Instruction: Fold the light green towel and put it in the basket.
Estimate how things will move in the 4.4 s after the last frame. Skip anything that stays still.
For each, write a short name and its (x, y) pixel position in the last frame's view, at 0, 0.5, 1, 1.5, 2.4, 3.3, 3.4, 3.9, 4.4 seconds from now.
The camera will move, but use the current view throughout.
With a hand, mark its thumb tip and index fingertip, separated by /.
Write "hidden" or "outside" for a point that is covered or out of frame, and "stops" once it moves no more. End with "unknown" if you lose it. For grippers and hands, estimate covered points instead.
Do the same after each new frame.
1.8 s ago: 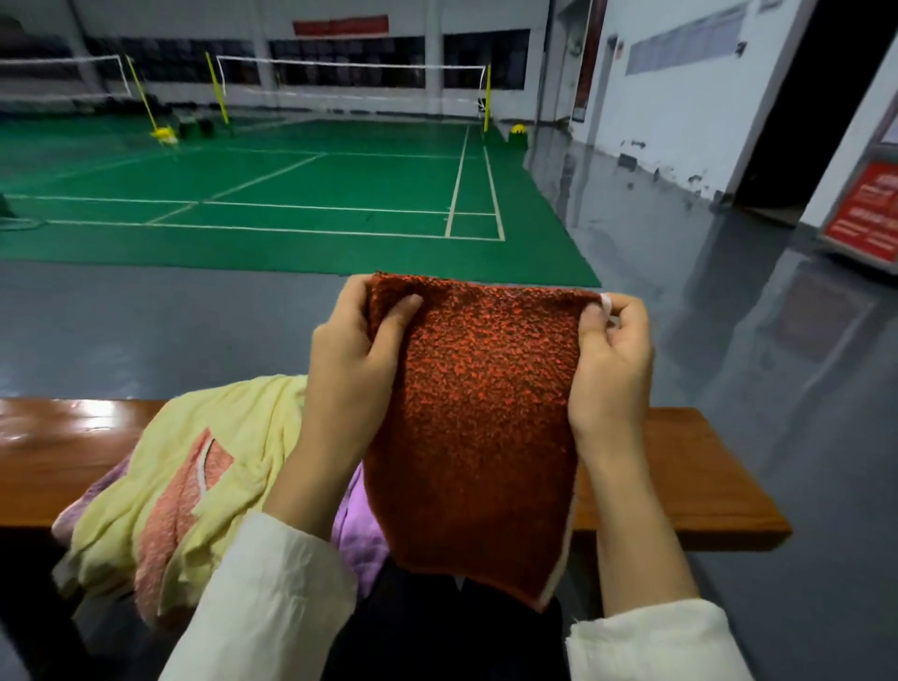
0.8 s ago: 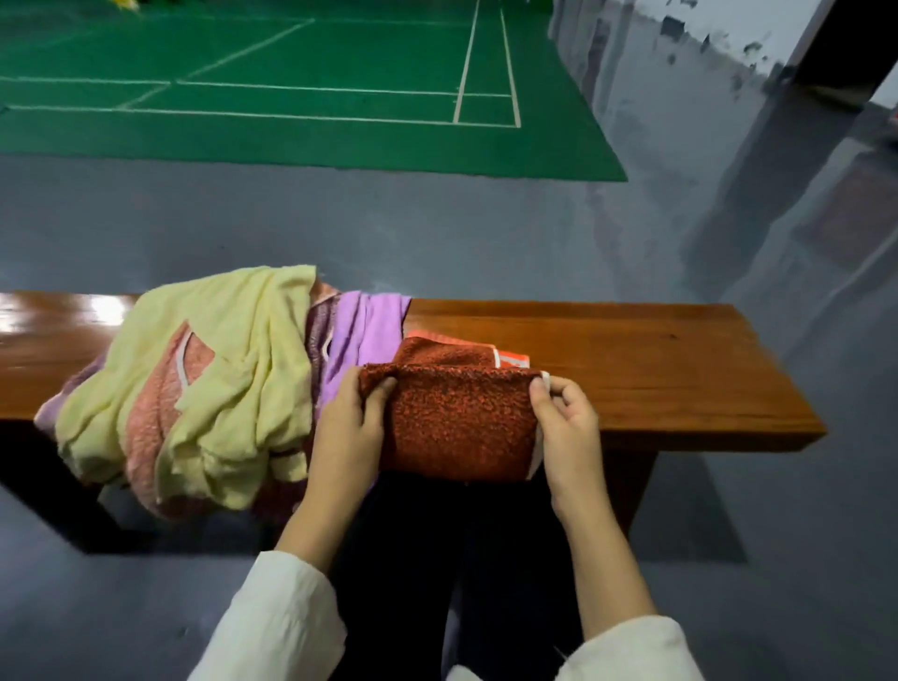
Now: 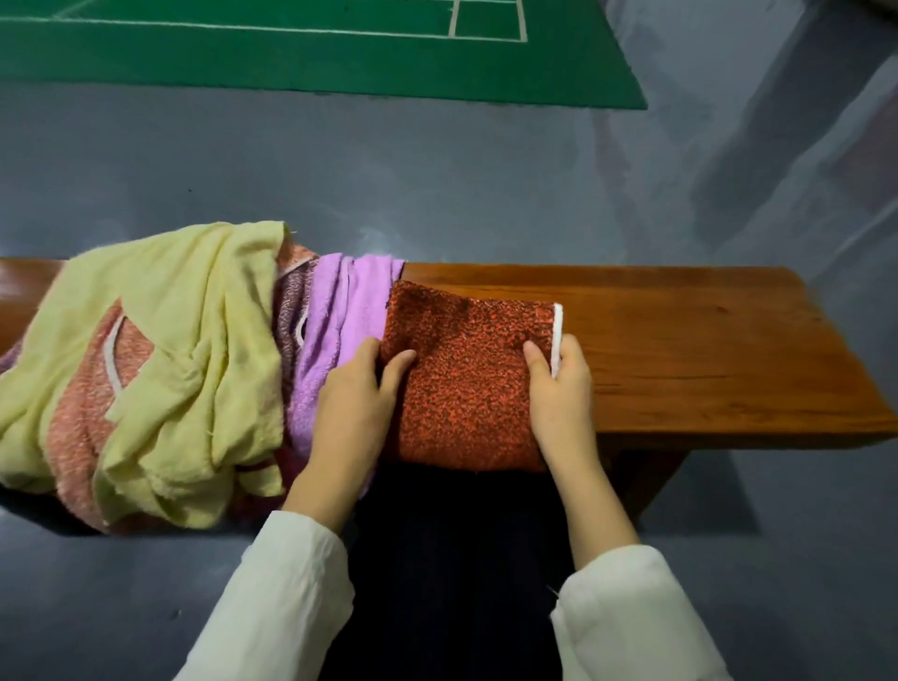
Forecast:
dark orange speckled towel: (467, 379) (466, 389) (466, 396) (550, 396) outside outside outside outside outside
left hand: (410, 348)/(384, 369) (419, 361)/(382, 361) (424, 361)/(393, 373) (488, 333)/(487, 369) outside outside outside outside outside
right hand: (529, 340)/(530, 348) (514, 354)/(550, 352) (497, 366)/(510, 378) (626, 363)/(624, 363) unknown

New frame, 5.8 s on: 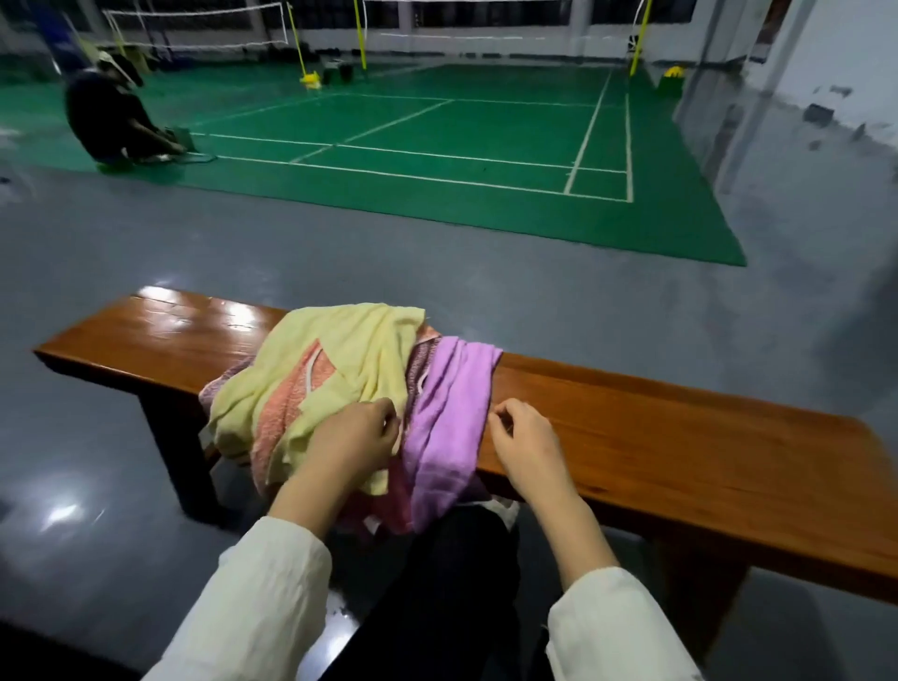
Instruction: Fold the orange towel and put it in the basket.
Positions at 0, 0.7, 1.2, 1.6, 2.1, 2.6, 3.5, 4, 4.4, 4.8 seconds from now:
plain light yellow-green towel: (365, 376) (365, 376) (362, 378) (371, 379) (443, 389) (459, 409) (426, 401) (466, 401) (456, 408) (441, 404)
left hand: (398, 411)/(387, 416) (337, 360)/(333, 369) (337, 362)/(334, 371) (328, 328)/(331, 338) (462, 340)/(457, 335) (440, 310)/(414, 295) (443, 358)/(440, 345) (430, 373)/(441, 363) (476, 362)/(478, 366) (418, 338)/(414, 351)
right hand: (495, 413)/(495, 419) (397, 364)/(399, 371) (395, 371)/(405, 366) (421, 339)/(400, 344) (491, 334)/(486, 338) (592, 332)/(602, 336) (455, 349)/(448, 356) (569, 374)/(564, 383) (480, 371)/(479, 371) (493, 372)/(504, 385)

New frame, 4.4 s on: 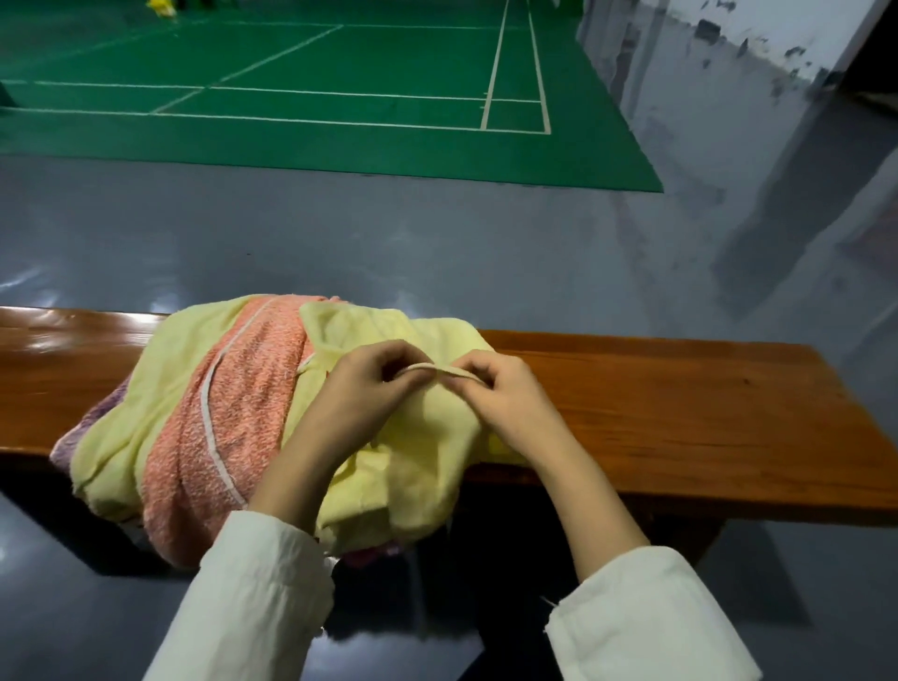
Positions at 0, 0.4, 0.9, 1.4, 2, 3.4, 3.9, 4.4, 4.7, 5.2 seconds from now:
plain light yellow-green towel: (414, 428) (392, 424) (408, 428) (413, 425) (406, 434) (406, 447) (419, 438) (439, 449) (445, 452) (447, 460)
left hand: (431, 366)/(435, 371) (348, 345)/(346, 364) (462, 379)/(459, 391) (453, 389)/(449, 357) (406, 391)/(403, 367) (413, 380)/(409, 386) (397, 364)/(402, 325) (466, 372)/(473, 347) (471, 367)/(460, 367) (480, 356)/(454, 386)
right hand: (438, 376)/(437, 377) (454, 373)/(470, 388) (450, 402)/(454, 393) (450, 386)/(451, 398) (465, 387)/(473, 383) (474, 389)/(488, 397) (465, 350)/(469, 360) (479, 353)/(466, 380) (486, 353)/(468, 386) (476, 361)/(459, 371)

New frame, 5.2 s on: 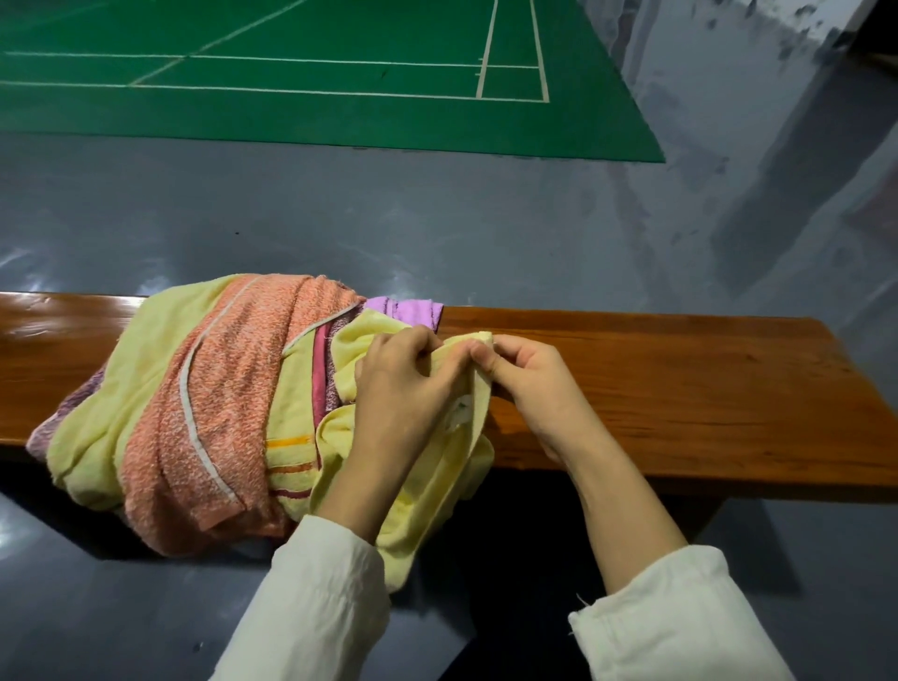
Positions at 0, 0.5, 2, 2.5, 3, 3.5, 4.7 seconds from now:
plain light yellow-green towel: (438, 447) (430, 435) (421, 432) (431, 422) (431, 317) (503, 165) (471, 397)
left hand: (472, 336)/(444, 368) (396, 387)/(354, 404) (273, 364)/(271, 335) (261, 329)/(253, 323) (125, 84)/(85, 148) outside (348, 321)/(352, 328)
right hand: (468, 341)/(450, 352) (561, 317)/(541, 340) (609, 321)/(586, 333) (636, 300)/(615, 313) (844, 95)/(786, 143) outside (365, 341)/(375, 341)

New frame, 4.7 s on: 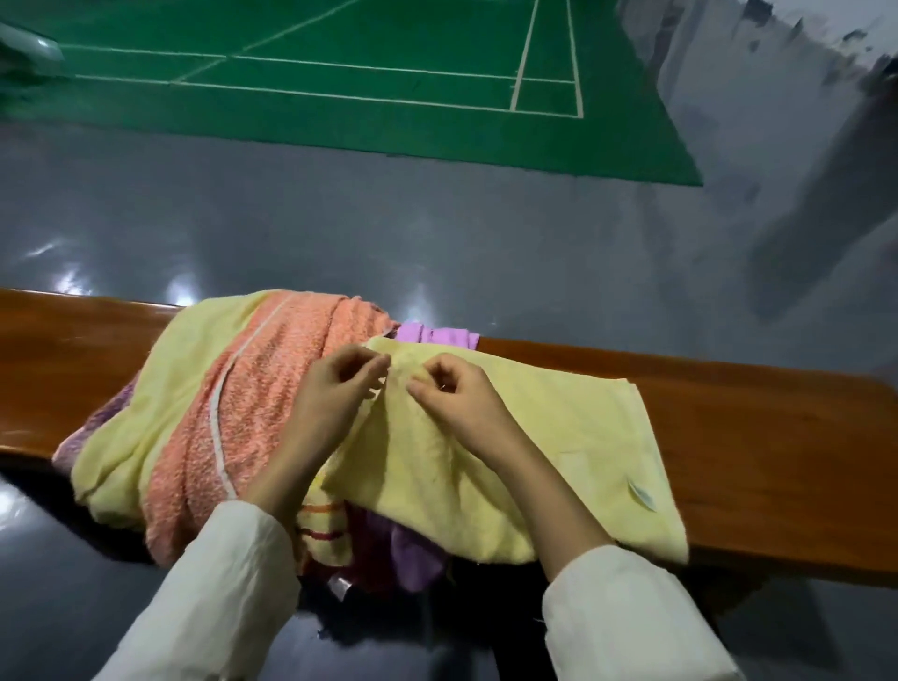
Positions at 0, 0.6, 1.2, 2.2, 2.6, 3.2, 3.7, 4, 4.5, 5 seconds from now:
plain light yellow-green towel: (512, 449) (502, 444) (517, 470) (520, 467) (522, 441) (667, 397) (764, 171) (622, 439) (564, 491) (561, 468)
left hand: (387, 358)/(391, 365) (399, 345)/(401, 341) (449, 374)/(450, 370) (409, 437)/(372, 437) (410, 373)/(404, 368) (568, 81)/(538, 158) outside (513, 377)/(537, 382) (503, 437)/(504, 453) (507, 385)/(499, 400)
right hand: (404, 381)/(415, 383) (427, 360)/(429, 358) (452, 378)/(461, 375) (545, 355)/(546, 352) (585, 332)/(592, 329) outside outside (752, 390)/(761, 404) (644, 418)/(638, 425) (631, 387)/(630, 391)

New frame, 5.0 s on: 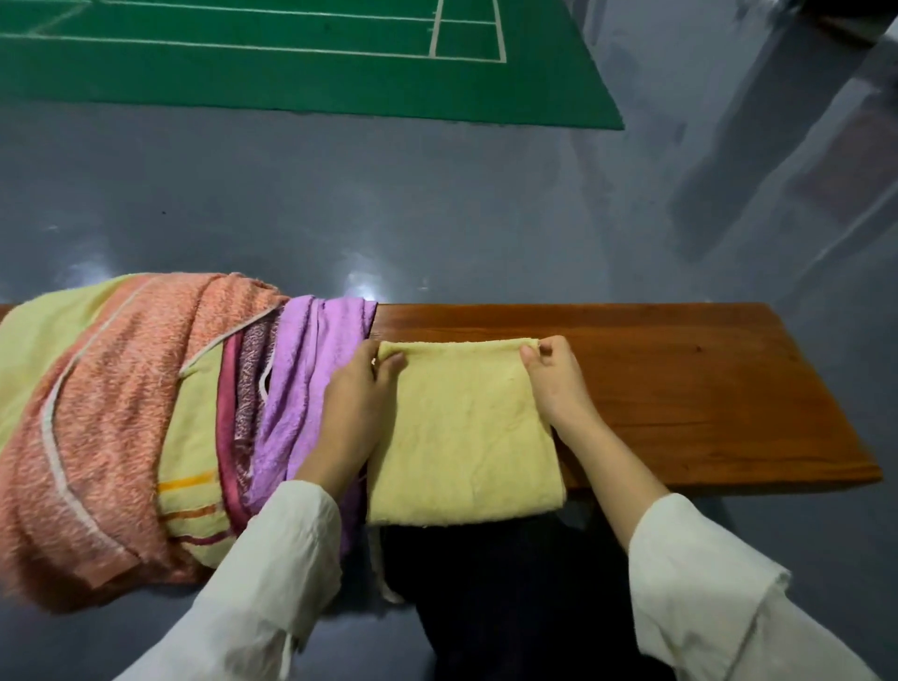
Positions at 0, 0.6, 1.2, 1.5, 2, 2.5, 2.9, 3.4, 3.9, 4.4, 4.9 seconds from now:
plain light yellow-green towel: (463, 431) (461, 436) (485, 408) (604, 434) outside hidden hidden outside outside outside hidden
left hand: (399, 352)/(389, 370) (412, 414)/(373, 426) (419, 359)/(421, 360) (518, 348)/(529, 345) outside outside outside outside outside outside (621, 425)/(599, 414)
right hand: (528, 340)/(530, 344) (489, 406)/(522, 416) (532, 363)/(545, 360) (681, 389)/(704, 394) outside unknown

